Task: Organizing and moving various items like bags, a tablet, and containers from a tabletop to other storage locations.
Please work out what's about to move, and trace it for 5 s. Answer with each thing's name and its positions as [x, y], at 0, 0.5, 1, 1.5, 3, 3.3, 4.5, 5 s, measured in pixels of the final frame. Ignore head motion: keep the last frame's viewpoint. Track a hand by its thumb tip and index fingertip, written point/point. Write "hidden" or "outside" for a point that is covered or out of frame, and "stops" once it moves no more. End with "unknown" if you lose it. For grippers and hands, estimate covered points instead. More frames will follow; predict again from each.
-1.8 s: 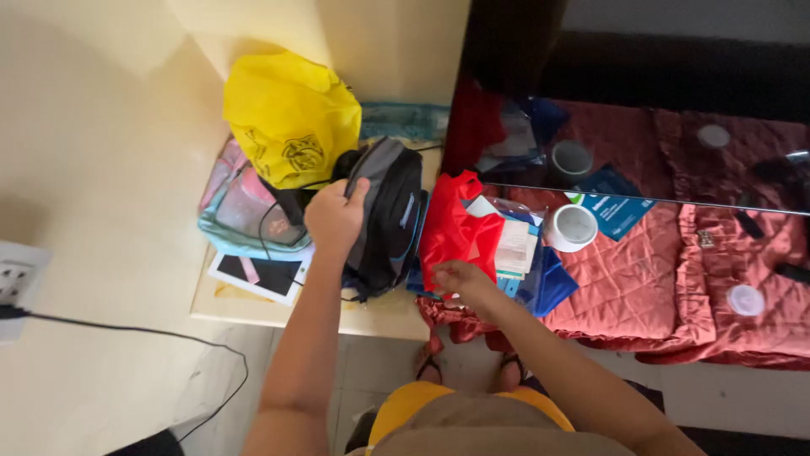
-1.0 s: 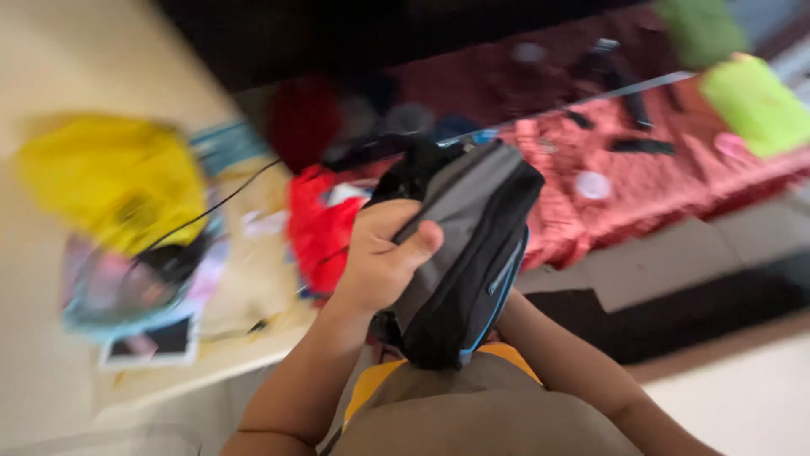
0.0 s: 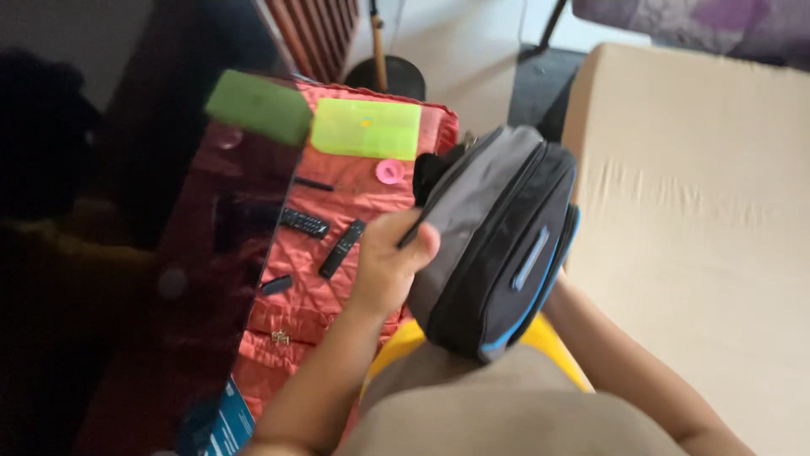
black and gray bag with blue trim: [496, 241] [565, 63] outside outside outside outside outside outside
left hand: [437, 232]/[426, 247] outside/[526, 11] outside outside outside outside outside outside
right hand: [508, 243]/[487, 236] [581, 94]/[559, 93] outside outside outside outside outside outside

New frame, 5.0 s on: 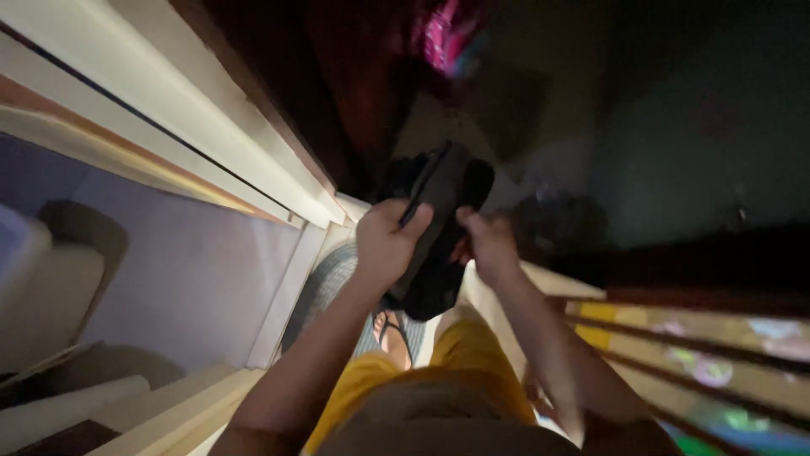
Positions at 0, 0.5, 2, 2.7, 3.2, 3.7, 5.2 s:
black and gray bag with blue trim: [437, 228] [435, 146] hidden hidden hidden hidden hidden
left hand: [429, 207]/[412, 221] [417, 158]/[405, 161] outside outside outside outside outside
right hand: [460, 211]/[454, 234] [436, 136]/[444, 155] outside outside outside outside outside

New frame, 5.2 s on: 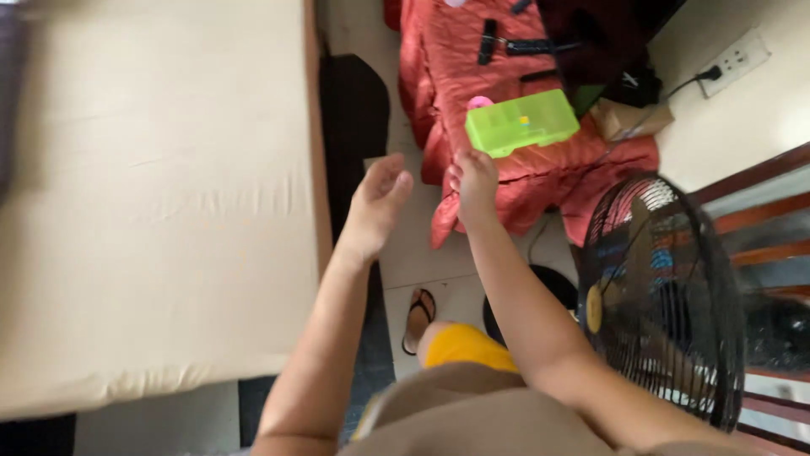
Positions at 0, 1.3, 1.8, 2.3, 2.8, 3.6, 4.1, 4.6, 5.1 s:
left hand: [407, 183]/[402, 163] outside outside outside outside outside outside outside outside
right hand: [457, 157]/[461, 158] outside outside outside outside outside outside outside outside

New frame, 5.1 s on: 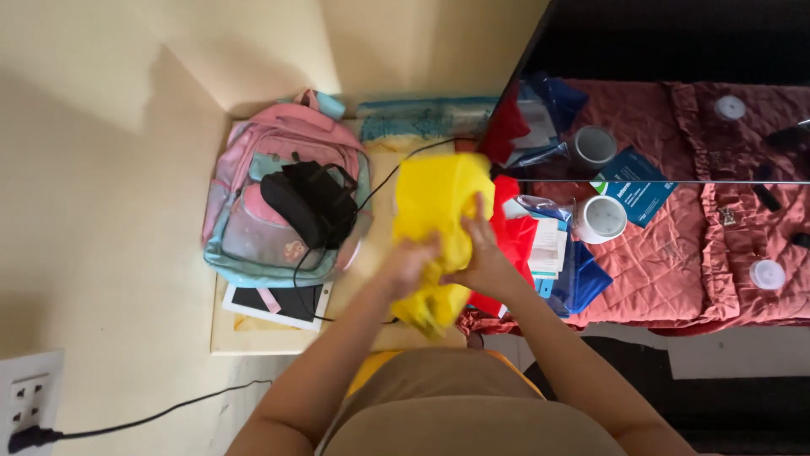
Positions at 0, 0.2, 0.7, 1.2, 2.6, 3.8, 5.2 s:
yellow printed tote bag: [439, 234] [439, 252] [486, 237] [433, 203] [433, 203] hidden hidden
small black handbag: [310, 203] [310, 203] [310, 193] [305, 189] [284, 182] outside outside
left hand: [438, 239]/[446, 224] [455, 241]/[458, 222] [324, 205]/[305, 198] [311, 214]/[280, 211] [283, 217]/[277, 203] outside outside
right hand: [444, 276]/[463, 205] [453, 258]/[450, 231] [479, 230]/[464, 222] [342, 193]/[347, 175] [323, 169]/[329, 167] outside outside

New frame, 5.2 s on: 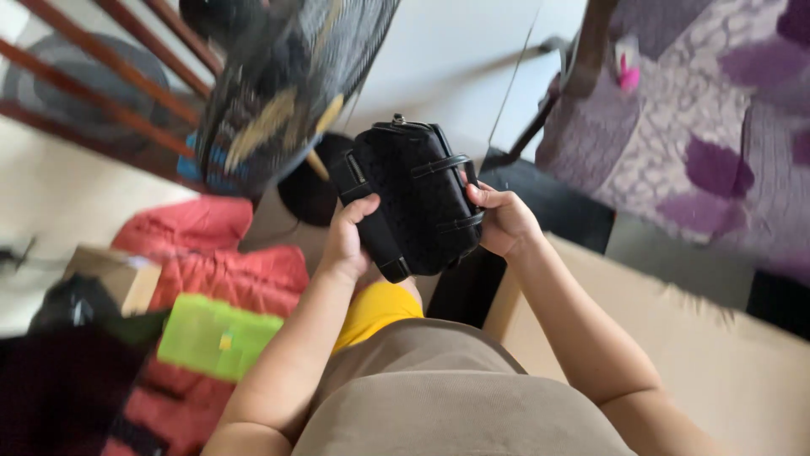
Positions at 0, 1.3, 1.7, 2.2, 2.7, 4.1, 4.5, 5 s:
small black handbag: [411, 199] outside outside outside outside outside outside outside
left hand: [373, 202]/[373, 176] outside outside outside outside outside outside outside
right hand: [472, 189]/[459, 177] outside outside outside outside outside outside outside

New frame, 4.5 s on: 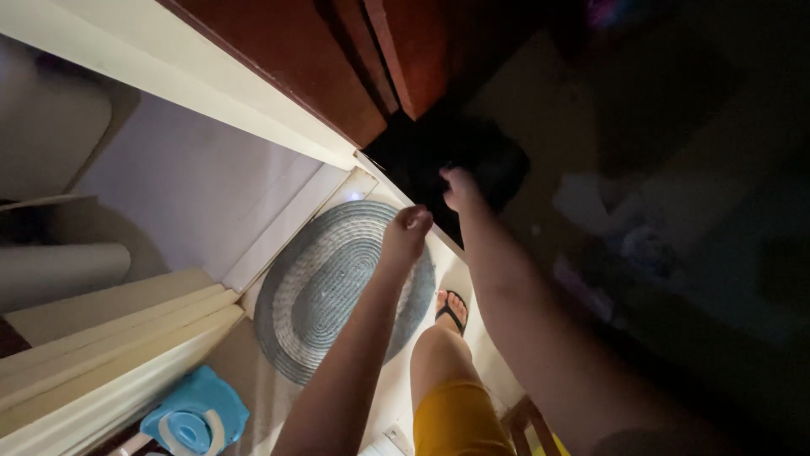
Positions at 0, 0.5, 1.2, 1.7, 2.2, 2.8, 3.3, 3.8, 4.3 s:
left hand: [428, 216]/[423, 209] [388, 269]/[386, 252] outside outside outside outside outside outside outside
right hand: [445, 169]/[444, 165] [403, 208]/[399, 201] outside outside outside outside outside outside outside

